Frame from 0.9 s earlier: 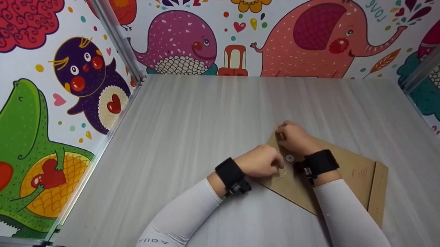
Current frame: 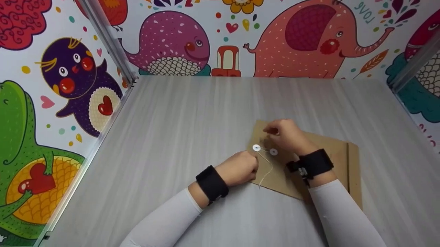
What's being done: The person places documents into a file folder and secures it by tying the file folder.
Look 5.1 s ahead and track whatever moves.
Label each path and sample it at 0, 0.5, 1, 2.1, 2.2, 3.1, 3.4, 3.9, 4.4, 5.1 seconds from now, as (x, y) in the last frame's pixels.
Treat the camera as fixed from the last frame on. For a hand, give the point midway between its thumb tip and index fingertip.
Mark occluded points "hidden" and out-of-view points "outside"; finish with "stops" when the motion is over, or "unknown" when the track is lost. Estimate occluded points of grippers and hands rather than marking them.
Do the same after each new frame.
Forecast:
brown string-tie file folder: (305, 164) (289, 149) (289, 149) (289, 149) (289, 149) (297, 156) (305, 164) (305, 161) (300, 156) (282, 145)
left hand: (251, 178) (245, 173) (245, 173) (245, 173) (245, 174) (251, 179) (254, 184) (259, 190) (261, 190) (242, 168)
right hand: (265, 137) (259, 153) (259, 154) (261, 158) (263, 158) (281, 158) (290, 154) (265, 144) (255, 149) (280, 138)

